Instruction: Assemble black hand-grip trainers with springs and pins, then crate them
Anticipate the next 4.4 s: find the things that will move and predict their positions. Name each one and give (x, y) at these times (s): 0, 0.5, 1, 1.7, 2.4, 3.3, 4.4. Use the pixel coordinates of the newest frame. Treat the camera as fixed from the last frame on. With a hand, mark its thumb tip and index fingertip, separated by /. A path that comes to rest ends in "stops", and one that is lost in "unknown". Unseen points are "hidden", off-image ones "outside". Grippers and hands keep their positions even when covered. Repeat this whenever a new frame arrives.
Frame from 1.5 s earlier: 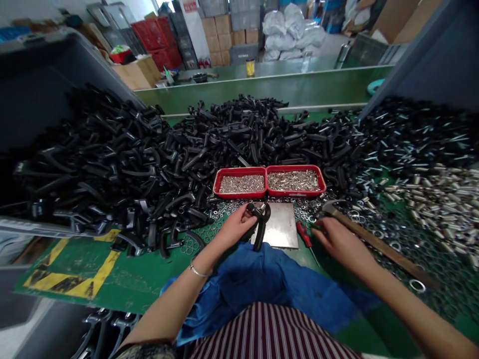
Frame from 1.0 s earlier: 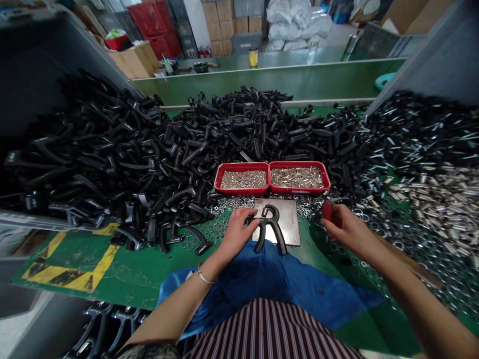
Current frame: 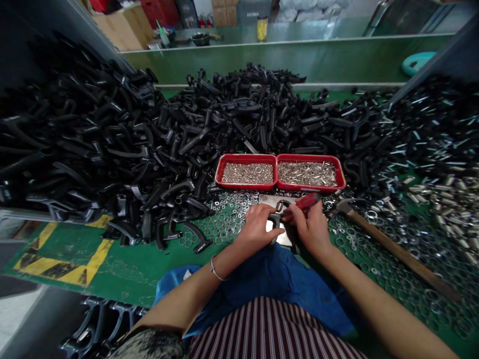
red-handled screwdriver: (302, 204) (309, 200) (294, 205) (320, 232) (320, 232) hidden hidden
left hand: (284, 228)/(279, 212) (282, 230)/(279, 214) (283, 230)/(280, 213) (267, 200)/(270, 192) (240, 171)/(241, 173) (281, 224)/(283, 219) (279, 226)/(282, 221)
right hand: (290, 205)/(297, 203) (303, 198)/(307, 197) (286, 208)/(293, 205) (325, 207)/(326, 204) (262, 173)/(263, 172) (293, 221)/(292, 223) (312, 226)/(301, 218)

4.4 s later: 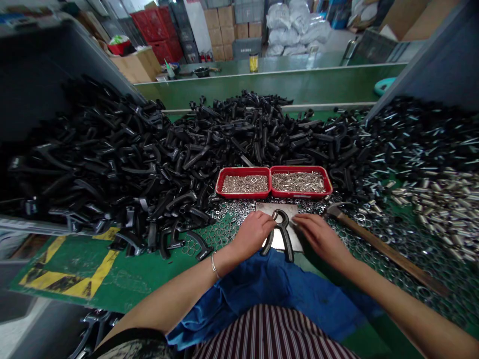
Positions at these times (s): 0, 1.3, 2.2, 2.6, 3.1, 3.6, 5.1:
wooden-handled claw hammer: (382, 247) (322, 246) (337, 262) (335, 263) (339, 257) (329, 241) (328, 239)
black hand-grip trainer: (278, 230) (275, 230) (280, 230) (280, 229) (280, 229) (283, 231) (150, 263)
left hand: (275, 230)/(278, 226) (235, 186)/(237, 188) (278, 208)/(279, 210) (278, 208)/(278, 211) (281, 214)/(279, 215) (280, 237)/(283, 231) (134, 284)/(135, 282)
right hand: (304, 229)/(294, 222) (310, 245)/(298, 224) (321, 247)/(316, 235) (318, 246)/(314, 235) (323, 243)/(319, 230) (312, 228)/(296, 210) (320, 244)/(316, 230)

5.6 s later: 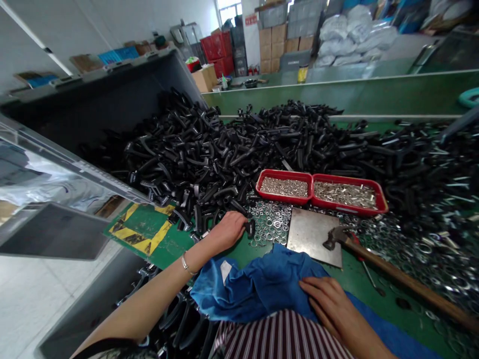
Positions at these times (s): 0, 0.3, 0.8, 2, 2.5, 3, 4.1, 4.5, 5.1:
black grip handle with socket: (247, 225) (254, 207) (273, 215) (271, 219) (291, 217) (304, 230) (311, 232) (303, 246) (271, 213)
silver coil spring: hidden hidden hidden hidden (376, 222) (334, 238) (335, 233) (308, 225) (273, 200)
left hand: (245, 228)/(249, 225) (263, 214)/(267, 210) (266, 212)/(270, 216) (262, 215)/(269, 213) (313, 219)/(309, 217) (331, 238)/(328, 237) (319, 235)/(312, 223) (308, 227)/(305, 231) (284, 203)/(286, 208)
right hand: (314, 302)/(299, 285) (305, 294)/(292, 280) (377, 287)/(362, 268) (389, 219)/(403, 225) (384, 222)/(385, 226) (341, 233)/(341, 239) (330, 230)/(330, 228) (312, 227)/(308, 230) (294, 214)/(293, 218)

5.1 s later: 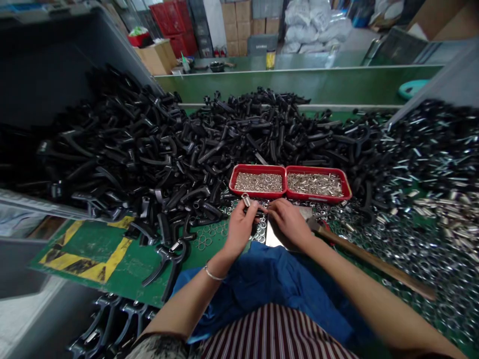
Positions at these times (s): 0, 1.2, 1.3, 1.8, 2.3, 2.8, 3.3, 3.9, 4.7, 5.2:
black grip handle with socket: (246, 214) (284, 237) (290, 243) (290, 232) (287, 233) (288, 237) (292, 232) (286, 228) stops
silver coil spring: (246, 200) (289, 232) (296, 239) (288, 209) (280, 205) (284, 207) (293, 212) (286, 213) stops
adjusting screw with black knob: hidden hidden hidden (384, 223) (316, 226) (302, 230) (301, 225) (293, 228) (291, 229) (291, 231)
left hand: (259, 203)/(261, 207) (302, 235)/(303, 238) (306, 240)/(305, 243) (302, 212)/(299, 219) (294, 208)/(293, 215) (297, 212)/(297, 218) (302, 214)/(295, 220) (295, 217)/(290, 222) (295, 216)/(295, 218) (289, 215)/(288, 220)
right hand: (270, 211)/(270, 215) (304, 244)/(300, 243) (307, 241)/(295, 248) (391, 225)/(399, 228) (341, 235)/(338, 224) (310, 237)/(309, 228) (314, 223)/(308, 226) (303, 233)/(301, 240) (300, 230)/(295, 248) (294, 240)/(297, 242)

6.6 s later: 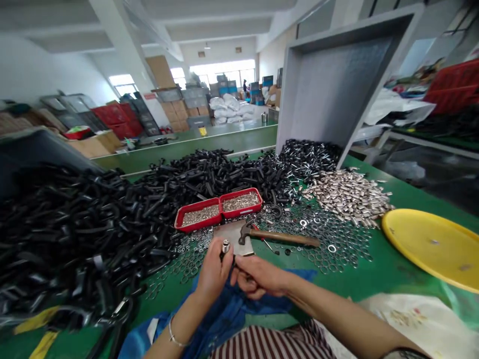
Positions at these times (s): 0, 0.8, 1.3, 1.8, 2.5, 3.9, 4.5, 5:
wooden-handled claw hammer: (278, 237) (278, 237) (287, 226) (286, 224) (266, 236) (249, 223) stops
black grip handle with socket: (227, 258) (232, 245) (224, 246) (224, 246) (229, 245) (237, 246) (241, 240) (241, 246)
silver coil spring: (225, 246) (237, 234) (236, 236) (236, 236) (236, 236) (244, 233) (252, 218) (240, 226)
adjusting screw with black knob: (234, 261) (234, 254) (234, 251) (234, 251) (234, 251) (245, 247) (254, 233) hidden
left hand: (230, 244)/(231, 249) (239, 237)/(235, 238) (234, 202)/(236, 204) (233, 200)/(235, 202) (227, 234)/(226, 236) (238, 253)/(229, 229) (211, 190)/(213, 191) (212, 215)/(214, 210)
right hand: (237, 253)/(232, 281) (266, 217)/(266, 220) (276, 227)/(276, 224) (276, 226)/(278, 223) (257, 236)/(260, 238) (239, 233)/(238, 232) (247, 217)/(248, 218) (235, 221)/(237, 231)

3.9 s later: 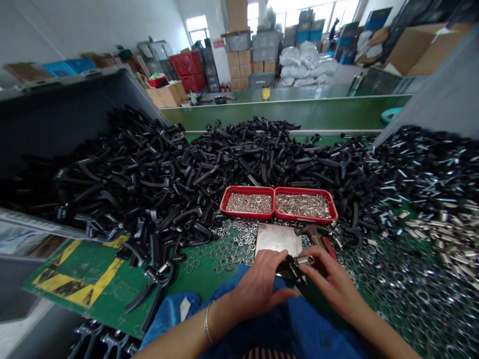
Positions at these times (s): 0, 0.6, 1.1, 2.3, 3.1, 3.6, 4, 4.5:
black grip handle with socket: (289, 270) (294, 262) (292, 270) (294, 279) (285, 283) (283, 272) stops
black hooked grip handle: hidden hidden (267, 229) (276, 248) (272, 262) (270, 254) stops
silver coil spring: (304, 260) (320, 243) (299, 246) (289, 250) (289, 255) (286, 246) stops
adjusting screw with black knob: (301, 281) (316, 264) hidden hidden hidden (299, 264) stops
left hand: (298, 298)/(291, 255) (267, 178)/(268, 179) (272, 225)/(273, 215) (282, 245)/(294, 248) (289, 282)/(286, 258) (287, 206)/(285, 206) (289, 201)/(289, 202) (291, 201)/(292, 201)
right hand: (303, 265)/(300, 260) (319, 245)/(316, 241) (297, 242)/(294, 252) (295, 250)/(296, 256) (282, 257)/(282, 259) (302, 206)/(305, 207) (298, 202)/(297, 203) (305, 224)/(302, 222)

